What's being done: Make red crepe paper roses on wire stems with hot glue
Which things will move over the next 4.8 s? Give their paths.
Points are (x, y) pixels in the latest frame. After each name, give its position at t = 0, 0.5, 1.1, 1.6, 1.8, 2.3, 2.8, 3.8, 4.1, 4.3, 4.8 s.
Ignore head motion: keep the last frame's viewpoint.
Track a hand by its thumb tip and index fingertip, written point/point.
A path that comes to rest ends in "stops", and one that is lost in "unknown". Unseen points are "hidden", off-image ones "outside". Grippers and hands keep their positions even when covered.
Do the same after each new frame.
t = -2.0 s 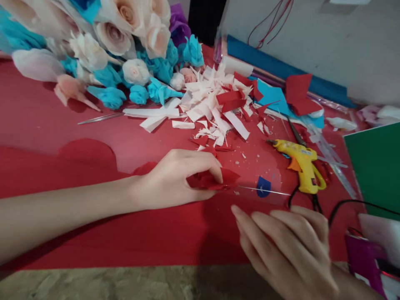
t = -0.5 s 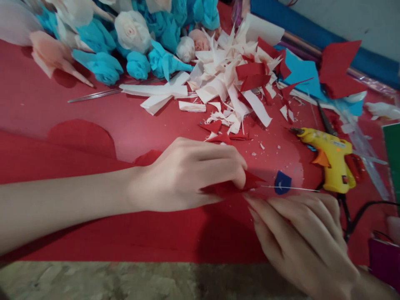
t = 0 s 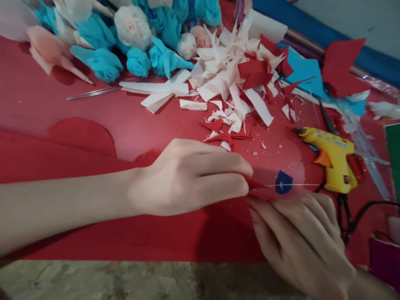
red crepe paper rose on wire stem: (250, 187) (229, 180) (246, 183) (250, 173) (250, 173) (247, 170) (266, 167) (264, 162) (259, 166) (259, 168) (263, 164)
left hand: (240, 184)/(240, 193) (230, 174)/(241, 187) (237, 185)/(244, 189) (245, 194)/(271, 138) (250, 195)/(273, 143) (249, 187)/(268, 146) (247, 158)/(253, 165) (258, 182)/(269, 183) (260, 191)/(269, 189) (264, 193)/(275, 192) (258, 183)/(271, 185)
right hand: (260, 205)/(245, 206) (256, 210)/(264, 217) (252, 192)/(255, 188) (257, 191)/(254, 189) (259, 192)/(257, 194) (254, 191)/(266, 200) (274, 193)/(273, 199) (310, 188)/(321, 183) (295, 176)/(290, 191) (283, 185)/(287, 199) (337, 159)/(334, 176)

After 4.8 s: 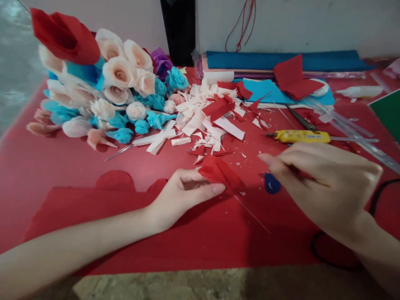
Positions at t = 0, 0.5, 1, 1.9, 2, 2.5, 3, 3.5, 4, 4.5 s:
red crepe paper rose on wire stem: (220, 174) (220, 179) (221, 179) (221, 179) (221, 179) (217, 176) (213, 179) (212, 183) (213, 186) (211, 190)
left hand: (221, 188)/(226, 187) (227, 198)/(233, 195) (227, 197)/(235, 191) (228, 196)/(236, 190) (228, 195)/(238, 190) (223, 191)/(231, 183) (227, 196)/(229, 187) (230, 202)/(230, 198) (231, 206)/(232, 200) (229, 207)/(234, 195)
right hand: (269, 159)/(274, 171) (243, 186)/(249, 199) (264, 162)/(260, 161) (245, 189)/(247, 198) (245, 187)/(246, 194) (264, 157)/(260, 155) (235, 195)/(233, 203) (233, 197)/(231, 205) (236, 200)/(241, 216) (238, 202)/(232, 209)

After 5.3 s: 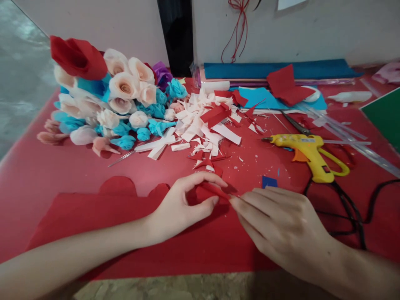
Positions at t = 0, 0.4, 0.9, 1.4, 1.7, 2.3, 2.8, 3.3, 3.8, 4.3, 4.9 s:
red crepe paper rose on wire stem: (214, 193) (214, 193) (218, 204) (217, 204) (217, 205) (212, 202) (209, 200) (209, 199) (209, 193) stops
left hand: (218, 199)/(225, 188) (217, 192)/(226, 190) (228, 218)/(231, 196) (228, 216)/(233, 205) (227, 214)/(234, 204) (223, 208)/(229, 194) (221, 205)/(229, 191) (219, 205)/(228, 188) (218, 199)/(222, 185) (217, 198)/(222, 187) (218, 200)/(223, 189)
right hand: (245, 207)/(234, 208) (246, 207)/(234, 207) (250, 209)/(237, 213) (250, 208)/(241, 217) (248, 207)/(241, 220) (239, 205)/(230, 207) (241, 212)/(228, 207) (238, 210)/(225, 201) (245, 188)/(235, 189) (242, 171)/(242, 181) (246, 171)/(242, 171)

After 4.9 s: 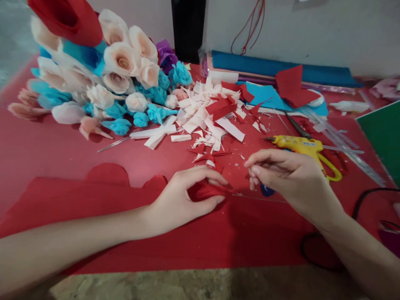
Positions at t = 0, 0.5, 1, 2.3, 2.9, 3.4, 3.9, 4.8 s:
red crepe paper rose on wire stem: (209, 191) (211, 191) (211, 192) (212, 192) (212, 192) (212, 193) (215, 199) (212, 196)
left hand: (219, 196)/(226, 186) (220, 195)/(224, 186) (220, 196)/(226, 187) (221, 197)/(226, 187) (221, 197)/(225, 188) (220, 196)/(226, 187) (225, 206)/(228, 195) (221, 199)/(220, 196)
right hand: (252, 168)/(248, 169) (251, 158)/(260, 171) (250, 162)/(246, 163) unknown

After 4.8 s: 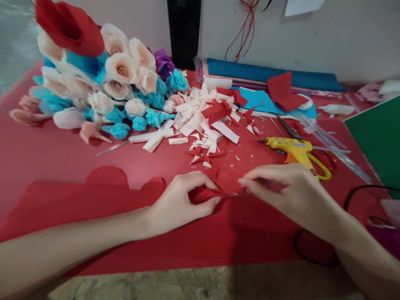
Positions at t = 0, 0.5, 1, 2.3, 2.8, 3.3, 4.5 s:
yellow hot glue gun: (297, 152) (298, 153) hidden hidden hidden (287, 160) (281, 162)
left hand: (217, 198)/(216, 195) (216, 196)/(216, 194) (217, 196)/(216, 194) (218, 193)/(217, 186) stops
right hand: (245, 182)/(246, 188) (294, 162)/(304, 164) unknown

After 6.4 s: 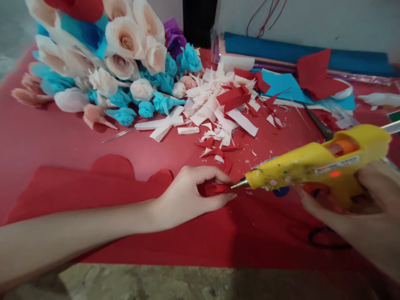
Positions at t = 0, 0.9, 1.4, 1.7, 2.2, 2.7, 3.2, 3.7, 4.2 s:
yellow hot glue gun: (325, 164) (331, 163) (338, 163) (341, 159) (341, 138) (327, 142) (353, 147) stops
right hand: (303, 185)/(345, 197) (311, 181)/(368, 204) (320, 182)/(365, 196) (325, 179)/(380, 197) (325, 161)/(358, 158) (313, 153)/(343, 144) (252, 185)/(243, 181) (249, 185)/(243, 185) (251, 187)/(246, 189)

